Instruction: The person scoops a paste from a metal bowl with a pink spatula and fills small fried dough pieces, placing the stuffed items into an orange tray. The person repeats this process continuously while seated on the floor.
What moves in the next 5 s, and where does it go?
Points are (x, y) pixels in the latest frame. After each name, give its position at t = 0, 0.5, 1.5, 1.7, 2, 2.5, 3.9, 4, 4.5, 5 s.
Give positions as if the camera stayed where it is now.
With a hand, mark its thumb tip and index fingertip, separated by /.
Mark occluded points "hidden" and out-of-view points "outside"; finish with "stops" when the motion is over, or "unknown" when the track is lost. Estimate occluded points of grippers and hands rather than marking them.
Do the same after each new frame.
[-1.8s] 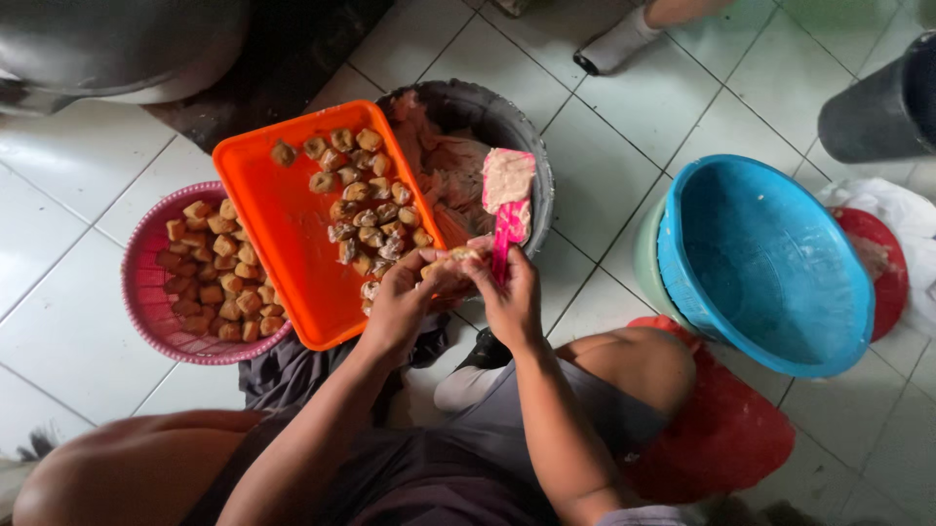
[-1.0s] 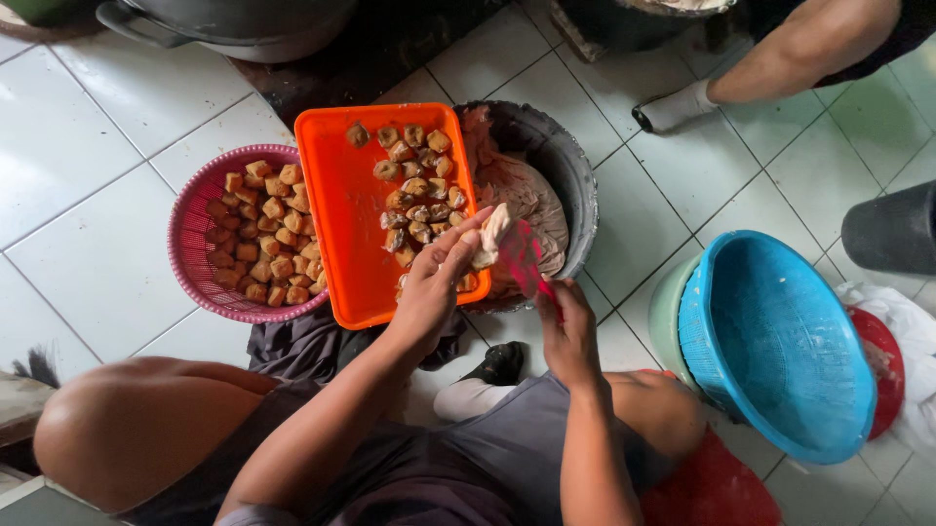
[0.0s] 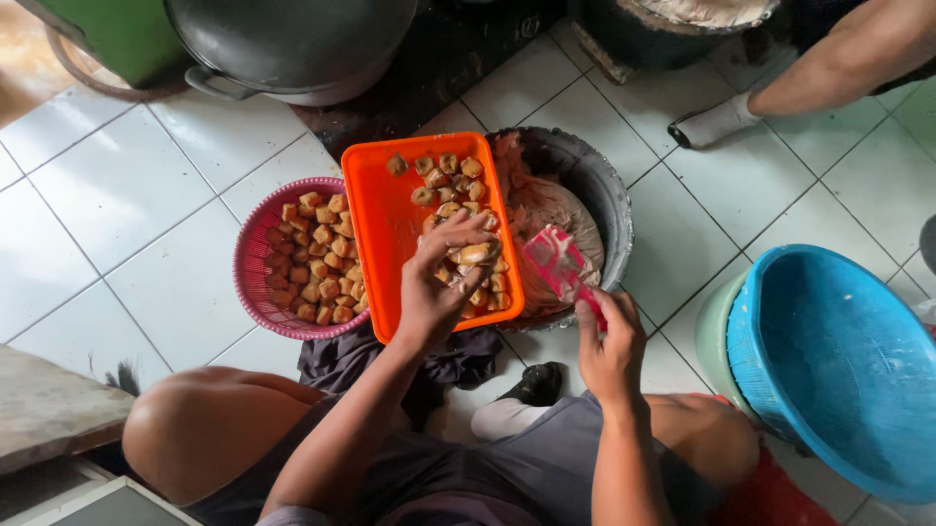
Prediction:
pink spatula: (566, 273) (541, 278) (550, 213) (543, 217) (544, 203) (531, 171) (565, 235) (557, 249) (551, 274) (545, 271)
fried dough piece: (472, 254) (413, 211) stops
fried dough piece: hidden hidden hidden hidden hidden (315, 299) (518, 267) (488, 256) (528, 254) (489, 248)
left hand: (487, 267)/(485, 238) (428, 235)/(416, 210) (348, 290)/(323, 271) (340, 290)/(325, 276) (347, 291)/(326, 281) (320, 289)/(315, 285) (503, 272)/(511, 271) (485, 252)/(491, 252) (506, 287)/(497, 216) (495, 264)/(485, 229)
right hand: (579, 298)/(585, 286) (557, 308)/(549, 302) (550, 225)/(542, 217) (541, 217)/(540, 214) (548, 208)/(541, 204) (536, 188)/(527, 179) (532, 279)/(529, 273) (542, 283)/(522, 288) (557, 297)/(545, 282) (566, 299)/(568, 285)

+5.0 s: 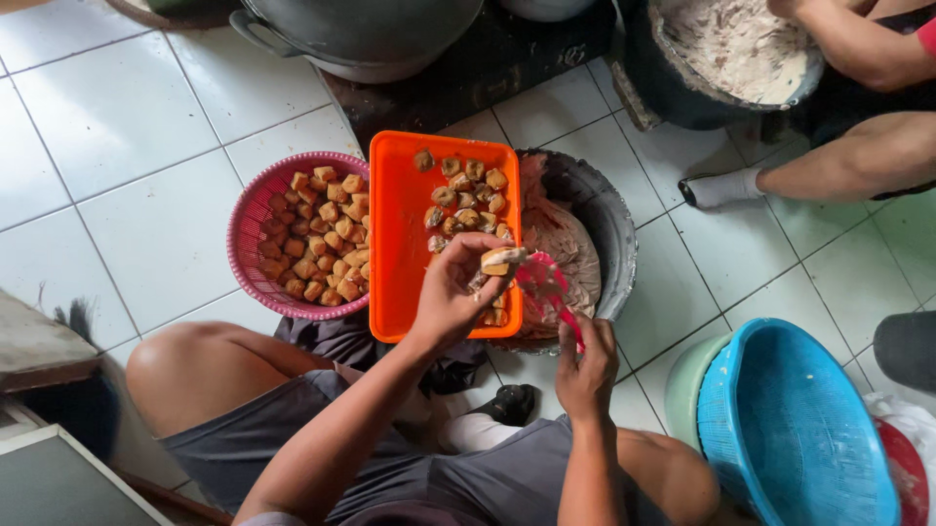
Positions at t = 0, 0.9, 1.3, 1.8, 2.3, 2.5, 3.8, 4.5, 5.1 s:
pink spatula: (551, 294) (554, 303) (568, 303) (586, 295) (590, 291) (589, 240) (532, 196) (554, 241) (534, 273)
fried dough piece: (499, 262) (443, 241) (427, 169) stops
fried dough piece: hidden hidden hidden hidden hidden hidden hidden (492, 273) (463, 268)
left hand: (509, 279)/(505, 244) (457, 247)/(444, 221) (367, 170)/(346, 145) (336, 239)/(319, 225) (339, 238)/(328, 238) (351, 254)/(339, 251) (340, 280)/(332, 274) (493, 278)/(485, 267) (477, 268)/(478, 272)
right hand: (567, 324)/(571, 311) (558, 324)/(535, 322) (575, 332)/(545, 332) (583, 338)/(564, 331) (579, 323)/(565, 312) (574, 265)/(570, 249) (539, 212)/(534, 212) (511, 282)/(525, 264) (521, 306)/(509, 305)

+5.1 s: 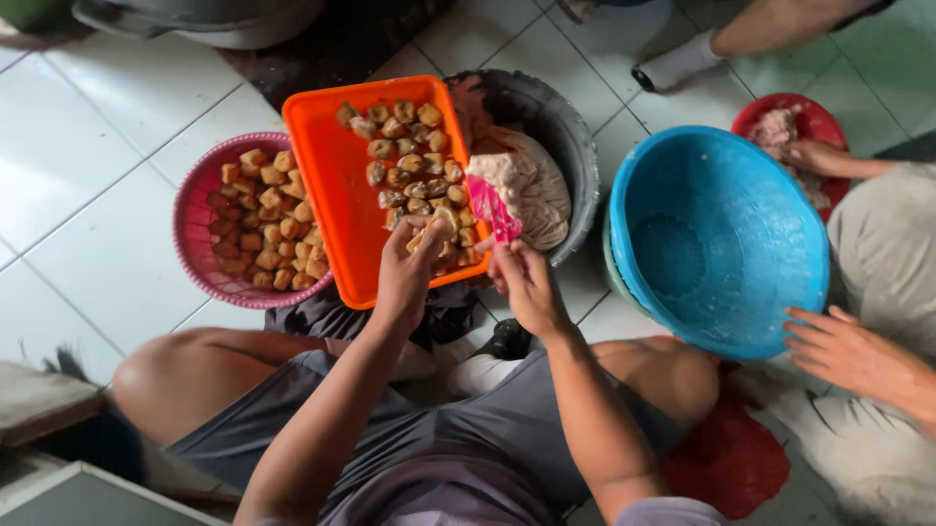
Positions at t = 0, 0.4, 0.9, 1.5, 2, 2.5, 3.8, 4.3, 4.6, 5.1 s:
pink spatula: (500, 215) (478, 235) (493, 246) (460, 261) (491, 264) (586, 242) (490, 159) (536, 158) (522, 231) (544, 237)
fried dough piece: (433, 229) (457, 228) (453, 230) (416, 264) (383, 187) (373, 177) stops
fried dough piece: hidden hidden hidden hidden hidden hidden hidden hidden (356, 260) (484, 285)
left hand: (442, 225)/(445, 229) (457, 247)/(450, 200) (454, 245)/(458, 217) (418, 237)/(418, 215) (394, 199)/(382, 191) (339, 178)/(325, 162) (307, 280)/(281, 261) (280, 272)/(268, 269) (366, 265)/(363, 259) (471, 286)/(471, 272)
right hand: (495, 252)/(483, 254) (497, 266)/(482, 250) (511, 264)/(510, 244) (489, 283)/(485, 258) (499, 284)/(479, 277) (577, 264)/(561, 249) (496, 166)/(487, 168) (530, 187)/(526, 180) (500, 270)/(505, 272) (507, 284)/(509, 277)

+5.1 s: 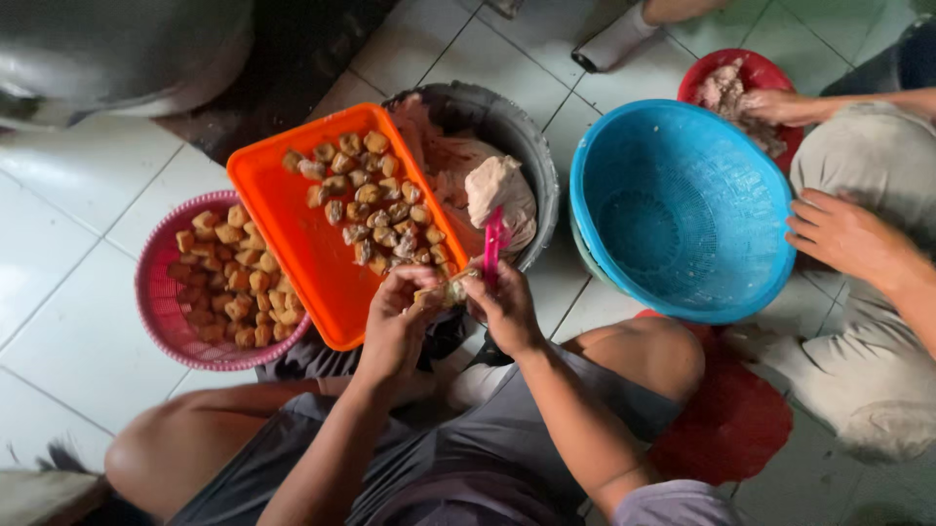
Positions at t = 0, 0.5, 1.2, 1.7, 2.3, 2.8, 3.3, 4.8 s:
pink spatula: (493, 231) (467, 273) (467, 266) (479, 245) (461, 265) (503, 272) (499, 270) (466, 251)
fried dough piece: (448, 289) (387, 263) (402, 269) (354, 241) (374, 269) (385, 255) (272, 208) (272, 208)
left hand: (432, 294)/(430, 280) (397, 252)/(407, 255) (432, 286)/(424, 245) (364, 247)/(360, 216) (416, 278)/(406, 239) (412, 260)/(399, 253) (226, 236)/(199, 213) (420, 304)/(415, 294)
right hand: (468, 283)/(469, 276) (485, 286)/(459, 311) (486, 281)/(486, 272) (497, 272)/(492, 266) (484, 295)/(471, 291) (514, 290)/(496, 297) (515, 287)/(495, 302) (436, 301)/(443, 289)

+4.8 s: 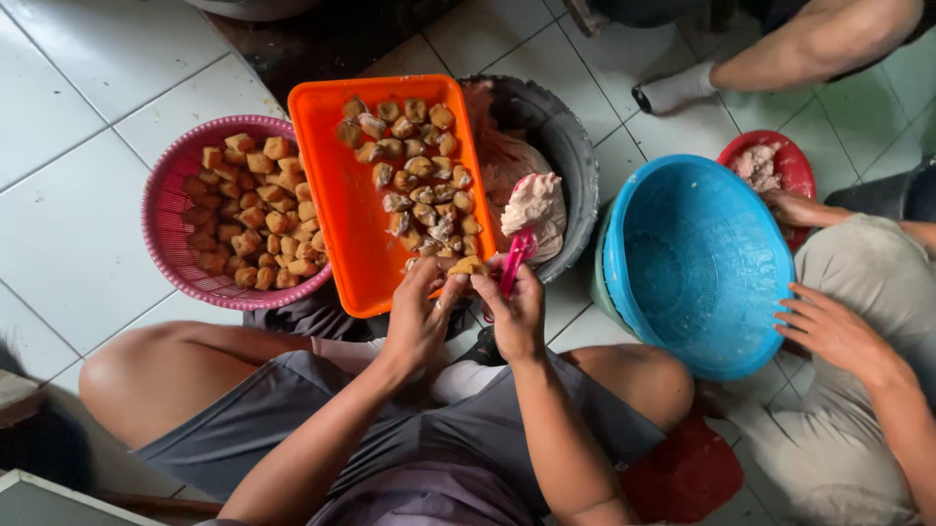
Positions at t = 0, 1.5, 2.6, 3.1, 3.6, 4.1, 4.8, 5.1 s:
pink spatula: (521, 241) (513, 254) (507, 263) (498, 284) (518, 263) (572, 257) (545, 265) (519, 268)
fried dough piece: (467, 267) (475, 235) (446, 253) (494, 231) (413, 232) (387, 238) stops
left hand: (463, 277)/(458, 265) (466, 252)/(482, 222) (458, 209)/(478, 186) (510, 257)/(502, 223) (418, 248)/(413, 227) (318, 218)/(311, 195) (242, 243)/(218, 222) (266, 191)/(248, 183)
right hand: (476, 279)/(483, 270) (518, 278)/(516, 260) (542, 289)/(551, 269) (517, 308)/(496, 291) (520, 287)/(498, 283) (571, 281)/(545, 274) (551, 287)/(520, 287) (529, 290)/(497, 298)

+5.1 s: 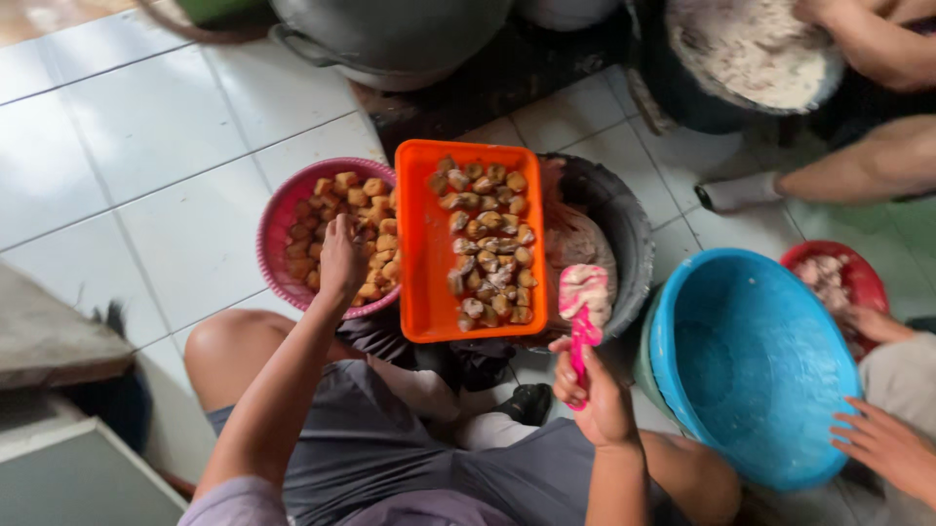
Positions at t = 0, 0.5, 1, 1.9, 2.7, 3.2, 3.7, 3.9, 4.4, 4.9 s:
pink spatula: (582, 324) (626, 315) (618, 319) (600, 329) (603, 322) (603, 323) (577, 327) (555, 330) (602, 338) (619, 343)
fried dough piece: hidden (553, 336) (537, 297) (534, 273) (532, 289) (532, 305) (508, 315) (514, 310) (446, 258) (450, 259)
left hand: (366, 229)/(353, 221) (555, 347)/(553, 330) (545, 288)/(548, 292) (520, 283)/(533, 255) (528, 304)/(550, 263) (541, 323)/(537, 288) (526, 324)/(515, 300) (529, 323)/(513, 294) (461, 267)/(453, 241) (420, 275)/(391, 250)
right hand: (590, 347)/(557, 350) (577, 335)/(582, 328) (596, 336)/(568, 335) (597, 356)/(596, 356) (605, 346)/(630, 312) (594, 351)/(615, 314) (581, 354)/(604, 311) (558, 357)/(567, 319) (592, 369)/(586, 359) (599, 366)/(590, 343)

